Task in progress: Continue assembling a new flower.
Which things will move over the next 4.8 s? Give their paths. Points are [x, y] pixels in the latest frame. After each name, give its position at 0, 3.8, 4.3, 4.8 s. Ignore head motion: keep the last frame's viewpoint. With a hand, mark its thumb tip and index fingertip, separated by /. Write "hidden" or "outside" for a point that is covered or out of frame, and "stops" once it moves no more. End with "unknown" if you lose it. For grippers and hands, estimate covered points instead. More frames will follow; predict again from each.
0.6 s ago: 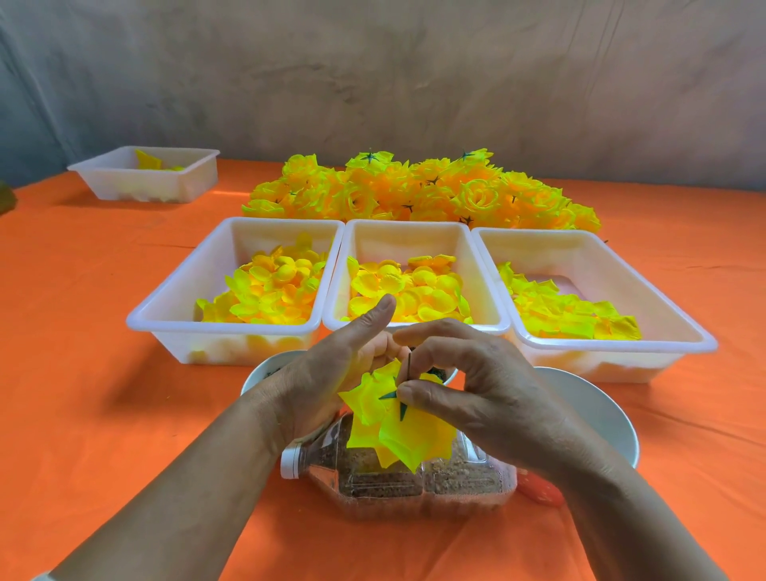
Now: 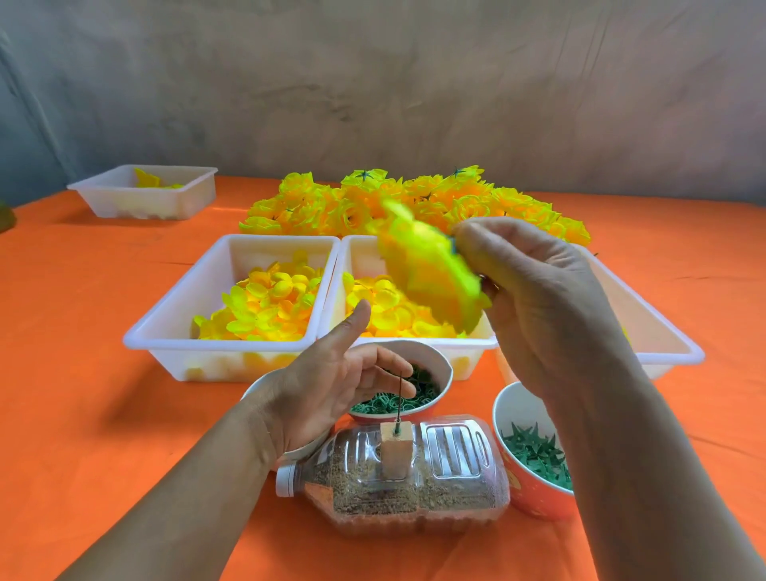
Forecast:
yellow fabric rose: [433, 270] [427, 340] [450, 321] [436, 321]
left hand: [371, 305]/[413, 375] [410, 299]/[413, 298] [406, 298]/[405, 300] [391, 296]/[398, 272]

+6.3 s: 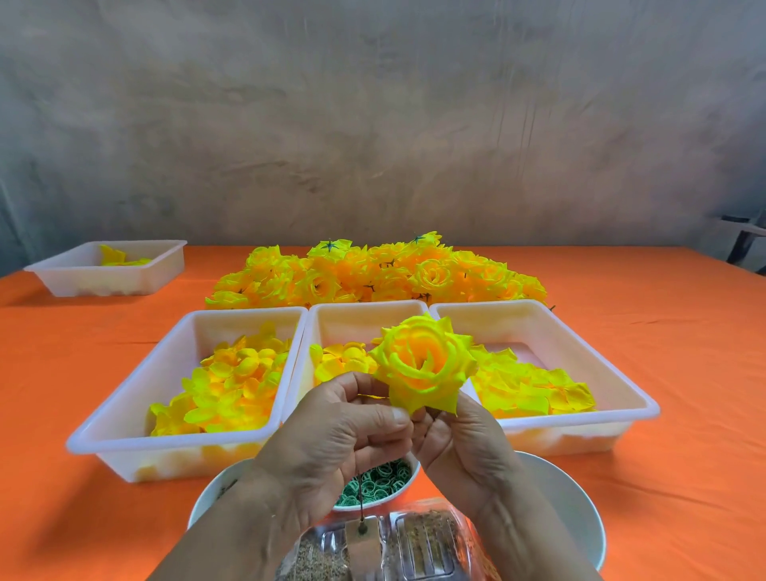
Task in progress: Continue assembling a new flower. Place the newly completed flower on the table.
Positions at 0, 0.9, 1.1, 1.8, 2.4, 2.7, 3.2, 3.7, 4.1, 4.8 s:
yellow fabric rose: [423, 362] [415, 370] [420, 358] [434, 362] [422, 388] [412, 385] [411, 396] [402, 384] [465, 321] [388, 277]
left hand: [410, 426]/[403, 395] [380, 376]/[385, 389] [375, 369]/[376, 389] [366, 391]/[359, 409] [400, 409]/[407, 389] [382, 396]/[387, 379] [374, 402]/[361, 375] [364, 387]/[356, 372] [381, 414]/[374, 398] unknown
right hand: [417, 379]/[407, 372] [410, 382]/[410, 368] [420, 372]/[423, 383] [420, 380]/[428, 394] [441, 404]/[392, 385] [416, 390]/[394, 391] [411, 392]/[391, 382] [417, 394]/[425, 402] [479, 332]/[475, 342] [390, 278]/[387, 281]

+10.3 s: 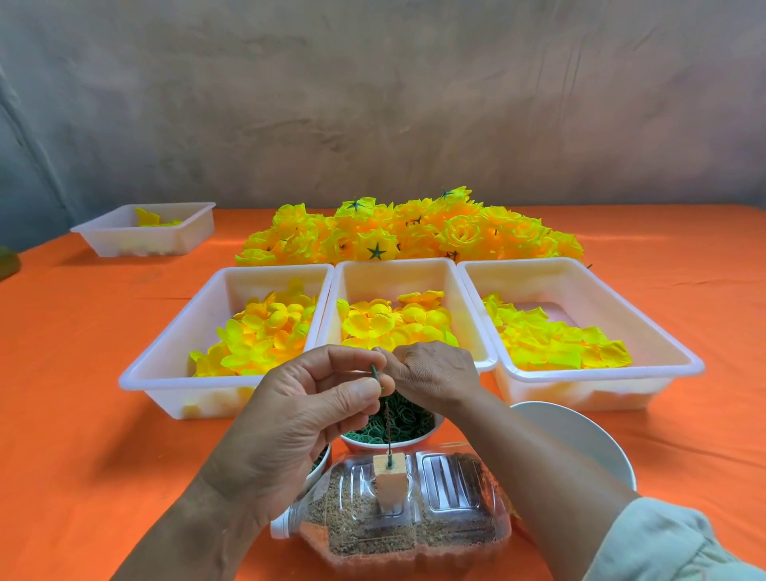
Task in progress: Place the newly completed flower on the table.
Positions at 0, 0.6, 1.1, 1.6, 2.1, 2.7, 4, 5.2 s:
small green plastic stem pin: [375, 373] [383, 385] [386, 392] [382, 388] [388, 388] [382, 386] [394, 393] [383, 394]
left hand: [393, 403]/[386, 363] [384, 408]/[400, 375] [395, 411]/[404, 377] [391, 409]/[400, 385] [389, 407]/[405, 382] [392, 409]/[403, 383] [393, 411]/[411, 385] [384, 412]/[401, 387]

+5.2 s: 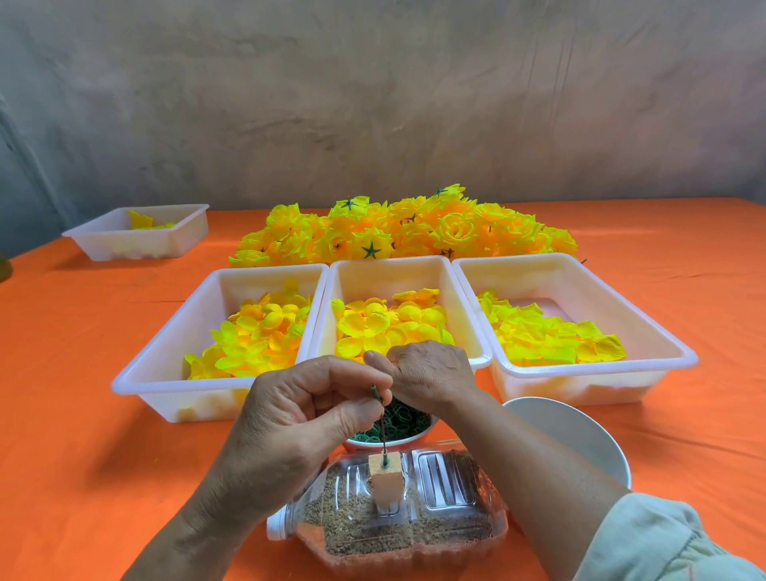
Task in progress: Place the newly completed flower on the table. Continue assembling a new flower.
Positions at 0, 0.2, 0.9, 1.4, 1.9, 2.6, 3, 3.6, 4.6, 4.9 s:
small green plastic stem pin: [376, 393] [379, 388] [377, 391] [380, 398] [379, 402] [380, 409] [381, 408] hidden hidden hidden
left hand: [377, 411]/[393, 386] [383, 406]/[400, 386] [381, 403]/[351, 363] [386, 434]/[369, 370] [386, 424]/[372, 376] [390, 430]/[376, 387] [392, 428]/[378, 388] [351, 420]/[359, 401] [304, 375]/[302, 365] [263, 354]/[260, 343]
right hand: [370, 349]/[401, 377] [371, 350]/[400, 376] [374, 367]/[347, 371] [376, 377]/[377, 393] [381, 381]/[380, 391] [370, 380]/[366, 387] [373, 380]/[371, 389] [374, 422]/[368, 419] [416, 331]/[417, 339] [415, 335]/[429, 355]

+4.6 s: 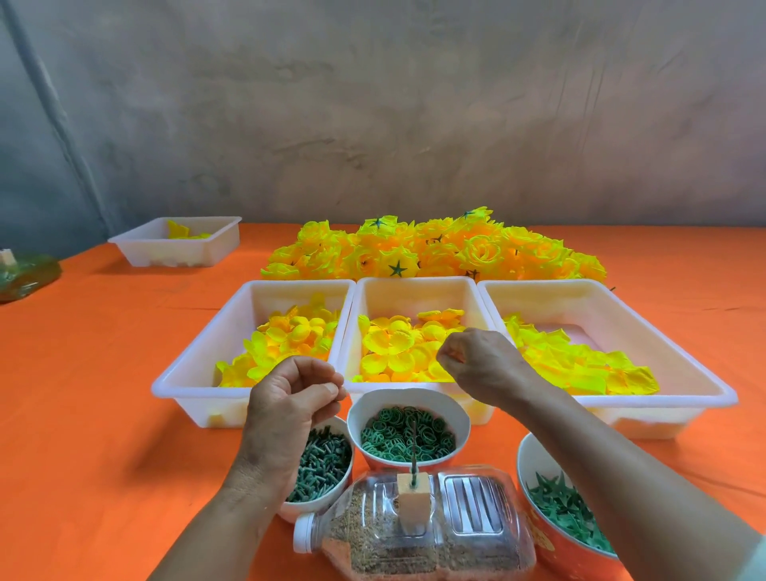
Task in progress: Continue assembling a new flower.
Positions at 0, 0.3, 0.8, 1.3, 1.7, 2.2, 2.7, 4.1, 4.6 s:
yellow four-lobed petal piece: hidden hidden hidden hidden [284, 314] [318, 304] [354, 345] [410, 400] [409, 409]
left hand: [333, 387]/[333, 377] [295, 364]/[293, 354] [249, 325]/[250, 313] [301, 352]/[309, 328] [305, 319]/[302, 323] [315, 310]/[316, 300] [357, 351]/[357, 339] [399, 395]/[413, 370] [405, 414]/[404, 353]
right hand: [441, 350]/[441, 358] [439, 353]/[453, 373] [443, 369]/[443, 382] [444, 367]/[441, 381] [445, 365]/[445, 381] [440, 364]/[444, 380] [435, 359]/[443, 377] [410, 370]/[397, 332] [406, 405]/[401, 353]

